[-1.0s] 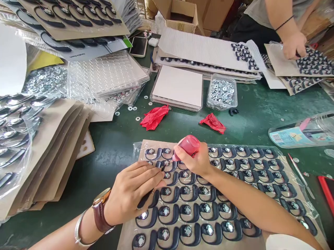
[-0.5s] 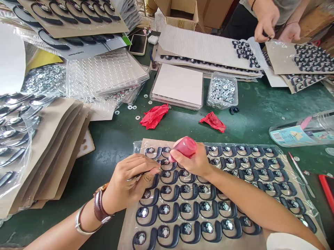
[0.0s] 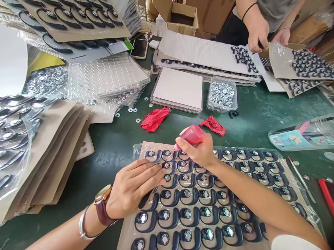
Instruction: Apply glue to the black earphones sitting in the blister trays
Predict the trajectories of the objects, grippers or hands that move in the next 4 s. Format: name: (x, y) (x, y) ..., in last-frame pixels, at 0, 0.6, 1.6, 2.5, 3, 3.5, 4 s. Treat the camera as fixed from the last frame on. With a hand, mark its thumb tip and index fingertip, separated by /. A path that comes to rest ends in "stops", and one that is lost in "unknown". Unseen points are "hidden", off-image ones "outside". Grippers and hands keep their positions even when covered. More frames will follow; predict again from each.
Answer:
red glue bottle: (191, 137) (185, 141) (188, 137) (186, 139) (185, 140) (214, 132) (205, 139)
black tweezers: (148, 194) (162, 176) (163, 173) (154, 178) (145, 161) (175, 169) (187, 159)
left hand: (161, 182)/(167, 176) (168, 178)/(171, 170) (168, 178)/(171, 170) (162, 171)/(170, 166) (157, 159)/(162, 159) (178, 176)/(184, 169) (188, 177)/(191, 170)

